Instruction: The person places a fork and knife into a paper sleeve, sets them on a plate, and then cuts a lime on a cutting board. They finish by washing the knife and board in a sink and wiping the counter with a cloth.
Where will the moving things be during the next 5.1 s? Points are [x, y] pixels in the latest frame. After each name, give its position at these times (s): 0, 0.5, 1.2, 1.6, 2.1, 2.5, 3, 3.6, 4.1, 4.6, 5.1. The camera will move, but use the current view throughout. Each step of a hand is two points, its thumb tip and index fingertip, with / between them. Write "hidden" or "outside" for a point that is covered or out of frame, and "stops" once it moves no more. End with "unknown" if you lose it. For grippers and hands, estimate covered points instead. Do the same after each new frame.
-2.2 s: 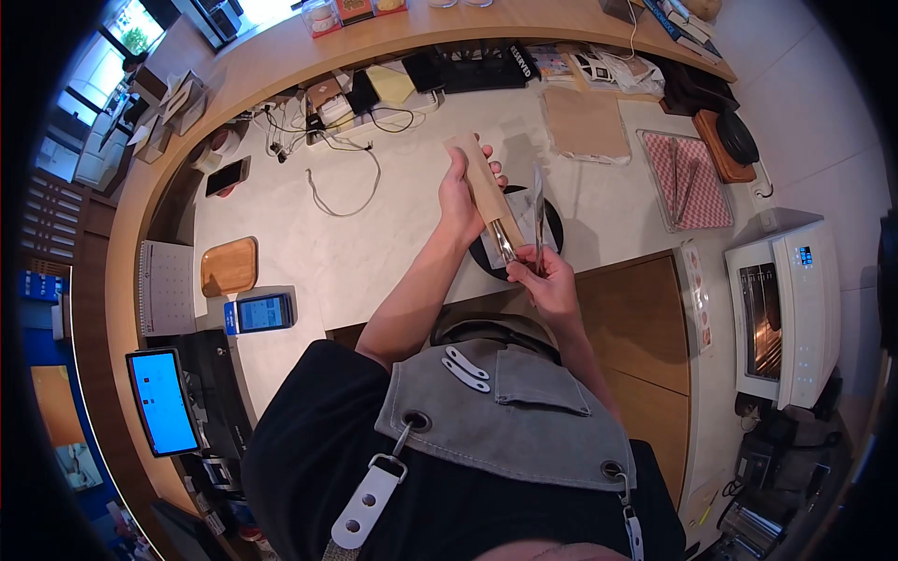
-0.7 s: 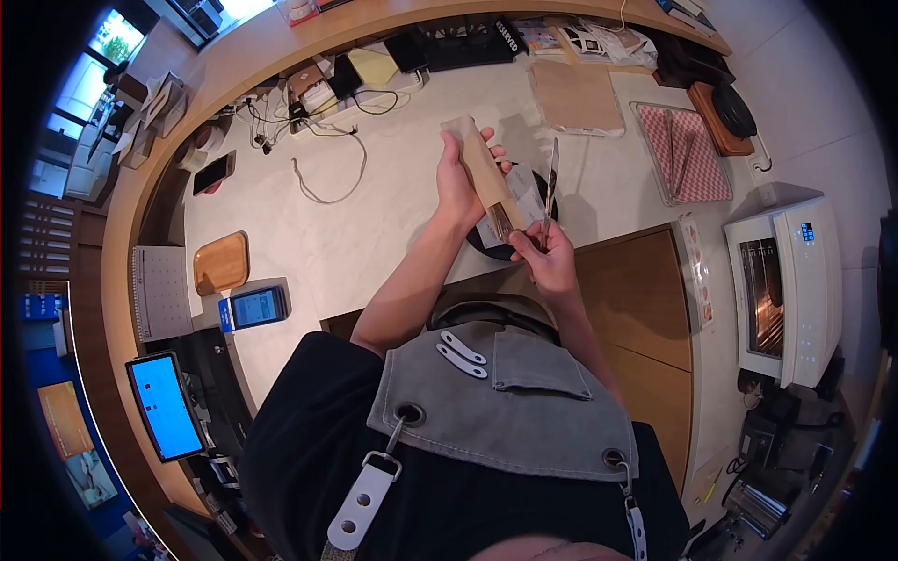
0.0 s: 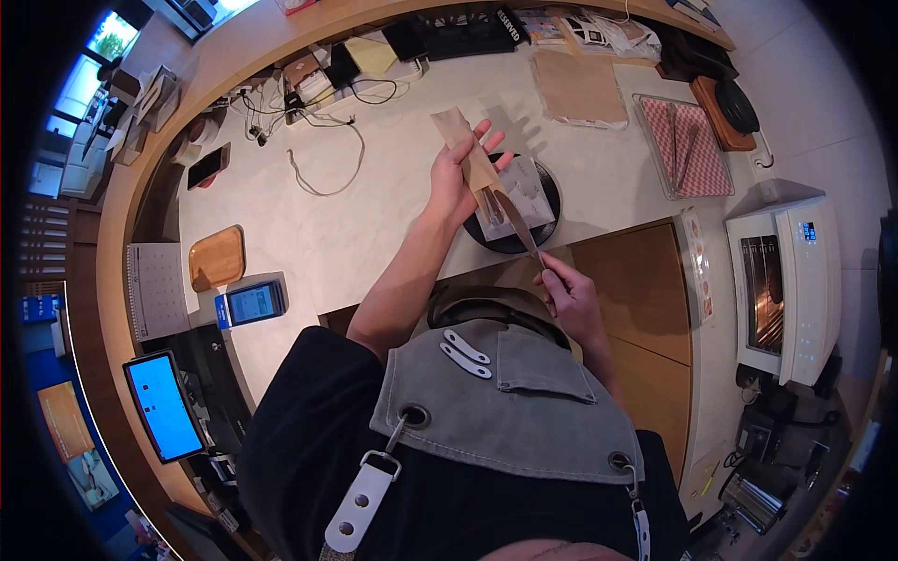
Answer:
brown paper cutlery sleeve: [474, 163] [482, 164] [478, 155] [482, 158] [482, 165] [489, 169] [493, 172] [505, 173] [500, 179] [476, 202] [487, 208]
metal fork: [488, 208] [499, 208] [497, 203] [500, 208] [498, 211] [503, 214] [509, 216] [519, 220] [513, 225] [492, 247] [503, 248]
metal table knife: [530, 245] [526, 231] [525, 228] [526, 224] [520, 218] [519, 211] [520, 213] [528, 218] [523, 222] [502, 245] [512, 247]
left hand: [470, 137]/[475, 124] [471, 137]/[484, 128] [442, 128]/[486, 116] [446, 133]/[490, 122] [454, 138]/[487, 132] [491, 148]/[494, 136] [496, 150]/[498, 137] [507, 154]/[511, 141] [504, 158]/[510, 147] [480, 190]/[490, 181] [500, 215]/[504, 215]
right hand: [547, 274]/[538, 256] [535, 261]/[534, 238] [540, 256]/[538, 239] [535, 246]/[534, 236] [535, 250]/[535, 233] [531, 238]/[534, 232] [534, 245]/[535, 236] [539, 243]/[539, 236] [533, 247]/[535, 233] [500, 261]/[506, 247] [509, 262]/[514, 250]

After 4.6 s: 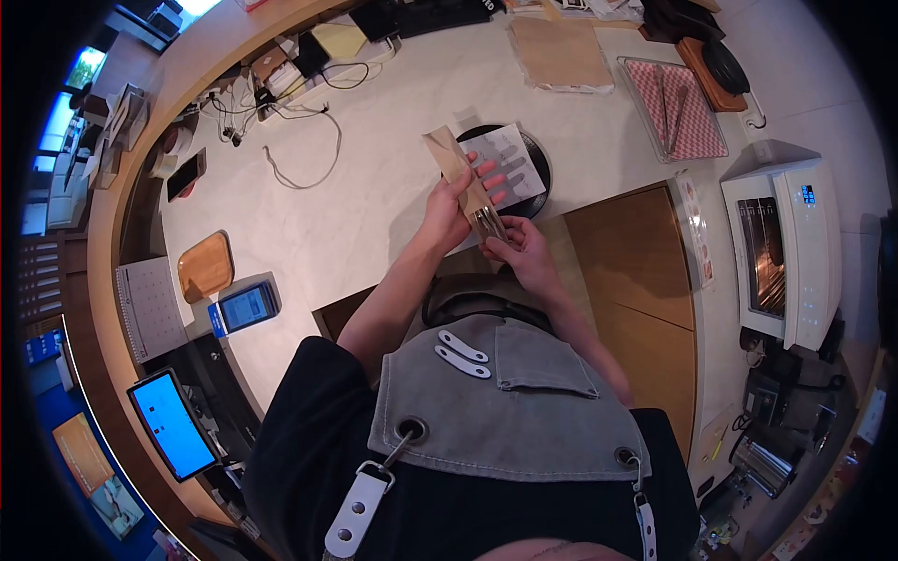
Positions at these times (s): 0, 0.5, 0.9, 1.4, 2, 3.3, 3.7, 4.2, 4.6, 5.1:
left hand: [464, 167]/[475, 155] [487, 191]/[492, 189] [489, 191]/[484, 186] [489, 191]/[473, 182] [461, 190]/[454, 182] [483, 178]/[464, 182] [482, 176]/[474, 180] [482, 172]/[472, 176] [473, 173]/[463, 181] [446, 140]/[434, 131]
right hand: [491, 239]/[497, 223] [502, 239]/[506, 225] [505, 233]/[509, 221] [507, 235]/[510, 226] [515, 235]/[518, 226] [517, 192]/[515, 178] [516, 192]/[515, 179] [516, 192]/[515, 179] [519, 192]/[517, 179] [522, 215]/[528, 212]

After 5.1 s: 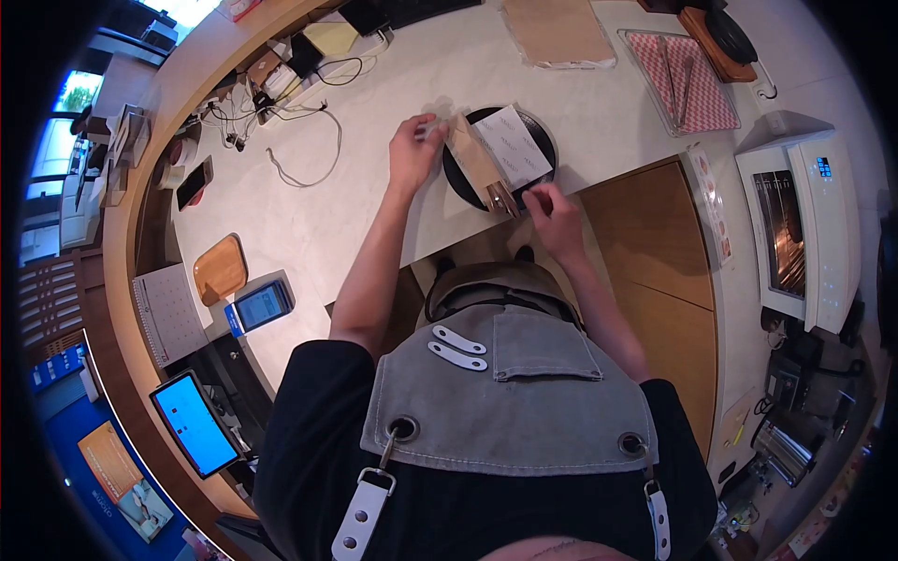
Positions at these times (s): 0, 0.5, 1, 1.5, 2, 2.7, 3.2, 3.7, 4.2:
brown paper cutlery sleeve: [474, 160] [474, 159] [476, 159] [476, 160] [466, 146] [466, 146] [461, 134] [457, 117] [463, 117]
metal fork: [497, 198] [495, 197] [498, 199] [489, 191] [489, 191] [489, 191] [470, 176] [486, 163] hidden
metal table knife: [507, 196] [505, 195] [508, 196] [499, 189] [499, 189] [499, 189] [479, 173] [496, 166] hidden
round black plate: [500, 158] [500, 158] [500, 158] [500, 158] [500, 158] [488, 137] [488, 135] [482, 118] [483, 110]
white paper napkin: [511, 147] [511, 147] [511, 147] [511, 147] [511, 147] [511, 147] [495, 125] [504, 111] [495, 104]
left hand: [443, 127]/[431, 119] [452, 121]/[448, 119] [457, 123]/[454, 116] [443, 117]/[439, 114] [446, 176]/[436, 164] [443, 150]/[443, 149] [444, 146]/[441, 149] [434, 124]/[433, 125] [419, 148]/[417, 145]
right hand: [526, 198]/[533, 194] [508, 207]/[527, 210] [506, 212]/[529, 212] [538, 202]/[550, 203] [543, 171]/[550, 152] [526, 149]/[547, 150] [528, 147]/[547, 148] [565, 300]/[569, 297] [544, 400]/[519, 393]

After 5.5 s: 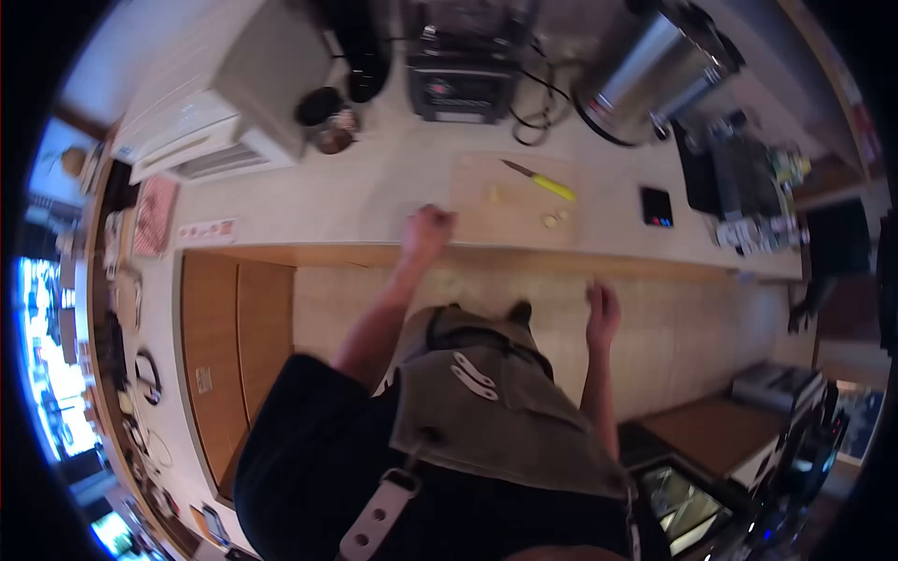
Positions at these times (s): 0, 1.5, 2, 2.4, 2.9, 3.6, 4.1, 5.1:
beige cutting board: [515, 199] [705, 329] [783, 325] [806, 282] [809, 248] [805, 233] [806, 227] [794, 226]
yellow-handled paring knife: [537, 178] [739, 376] [785, 389] [812, 311] [817, 257] [814, 241] [811, 234] [809, 232]
pale lime chunk: [492, 192] [704, 324] [787, 323] [810, 281] [812, 247] [807, 232] [808, 226] [796, 225]
round lime slice: [550, 220] [716, 348] [793, 338] [815, 293] [816, 257] [811, 237] [813, 229] [802, 229]
small lime end piece: [564, 215] [725, 345] [797, 334] [817, 290] [817, 253] [812, 232] [813, 225] [802, 224]
left hand: [455, 216]/[446, 223] [681, 344]/[682, 334] [778, 339]/[778, 331] [806, 294]/[804, 289] [811, 259]/[810, 255] [807, 247]/[805, 243] [809, 241]/[807, 238] [798, 241]/[795, 238]
right hand: [596, 289]/[593, 285] [734, 398]/[730, 393] [781, 404]/[777, 398] [811, 329]/[809, 327] [819, 272]/[818, 270] [816, 255]/[816, 253] [814, 247]/[815, 244] [812, 243]/[811, 235]

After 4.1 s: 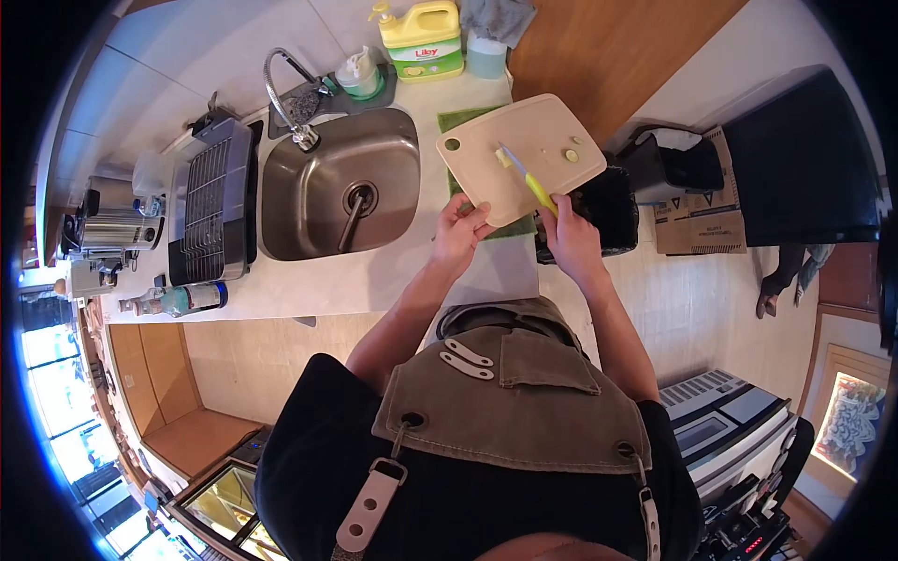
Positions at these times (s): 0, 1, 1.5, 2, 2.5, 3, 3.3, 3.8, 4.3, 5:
beige cutting board: [521, 158] [489, 170] [482, 173] [473, 173] stops
yellow-handled paring knife: [528, 175] [495, 176] [483, 181] [481, 183] [483, 187] [478, 190] [480, 192] [485, 188] [480, 196] [484, 202]
pale lime chunk: [502, 157] [472, 170] [454, 186] stops
round lime slice: [570, 154] [537, 166] stops
small lime end piece: [572, 140] [541, 152] stops
left hand: [485, 204]/[487, 196] [460, 215]/[460, 207] [451, 217]/[451, 211] [445, 218]/[444, 211] [445, 219]/[441, 215] [447, 218]/[440, 218] [447, 218]/[444, 221] stops
right hand: [547, 210]/[558, 201] [516, 206]/[517, 181] [503, 210]/[499, 179] [500, 209]/[494, 181] [499, 216]/[495, 186] [494, 218]/[490, 187] [495, 227]/[492, 192] [504, 212]/[501, 187] [499, 224]/[491, 195] [503, 233]/[493, 202]

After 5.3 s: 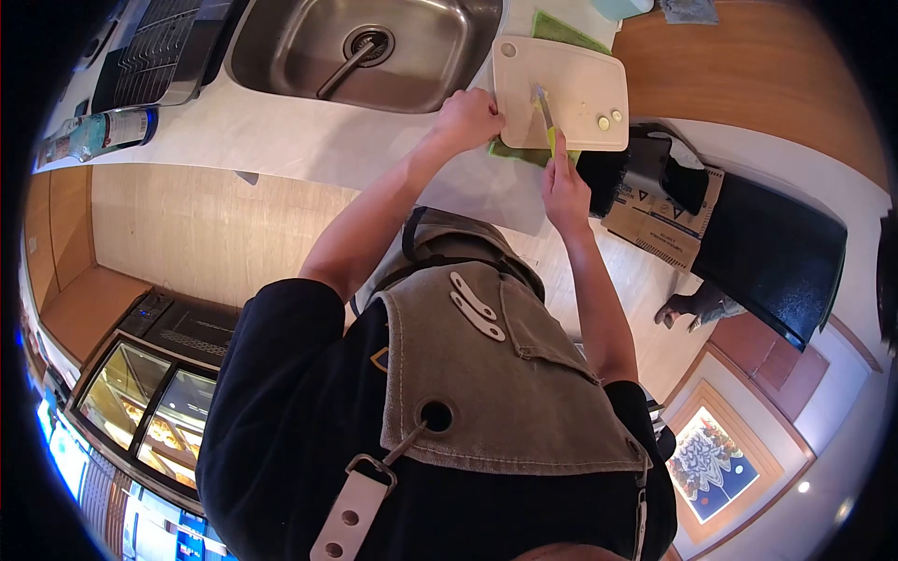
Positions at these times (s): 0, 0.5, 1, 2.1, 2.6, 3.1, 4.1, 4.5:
beige cutting board: [561, 94] [562, 94] [562, 94] [563, 96] [562, 96] [561, 97] [608, 120] [625, 146]
yellow-handled paring knife: [550, 126] [548, 124] [546, 127] [543, 140] [543, 145] [588, 121] [606, 169] [619, 187]
pale lime chunk: [537, 98] [537, 98] [537, 98] [537, 98] [544, 120] [541, 119] [602, 148] hidden
round lime slice: [603, 122] [603, 122] [603, 122] [603, 122] [603, 122] [603, 122] [631, 141] hidden
small lime end piece: [616, 115] [616, 115] [616, 115] [616, 115] [616, 115] [616, 115] [643, 138] hidden
left hand: [499, 118]/[486, 124] [500, 119]/[491, 116] [502, 118]/[492, 116] [502, 119]/[491, 115] [503, 115]/[488, 113] [503, 118]/[491, 114] [584, 79]/[564, 67] [613, 113]/[599, 97]
right hand: [550, 166]/[561, 133] [548, 165]/[560, 130] [544, 169]/[557, 131] [535, 185]/[554, 147] [537, 187]/[555, 149] [588, 149]/[598, 126] [598, 208]/[606, 204] [613, 203]/[612, 202]

